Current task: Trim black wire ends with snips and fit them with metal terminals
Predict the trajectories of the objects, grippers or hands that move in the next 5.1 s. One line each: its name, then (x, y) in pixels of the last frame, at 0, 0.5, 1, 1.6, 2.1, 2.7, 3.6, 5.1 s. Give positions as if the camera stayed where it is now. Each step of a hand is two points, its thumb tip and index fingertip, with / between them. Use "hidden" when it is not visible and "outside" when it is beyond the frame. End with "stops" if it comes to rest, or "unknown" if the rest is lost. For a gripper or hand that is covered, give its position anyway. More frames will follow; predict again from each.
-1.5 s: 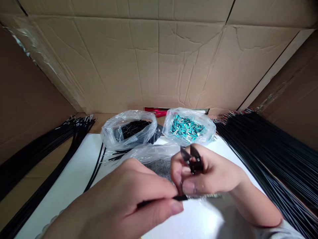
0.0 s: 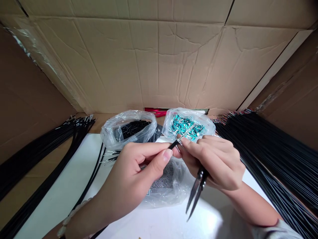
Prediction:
black thread snips: (199, 185) (226, 125) (243, 188) (229, 226) outside (178, 195) (168, 195) (166, 195)
long black wire with stripped end: (172, 145) (171, 145) (171, 157) hidden hidden outside outside outside
left hand: (170, 149)/(150, 178) (167, 145)/(176, 167) (167, 156)/(176, 184) outside/(180, 224) outside (145, 209)/(150, 219) (144, 201)/(153, 215) (142, 207)/(151, 207)
right hand: (180, 149)/(175, 149) (191, 129)/(188, 130) (191, 166)/(194, 177) (196, 217)/(193, 213) outside (167, 200)/(169, 194) (158, 202)/(163, 195) (155, 199)/(159, 195)

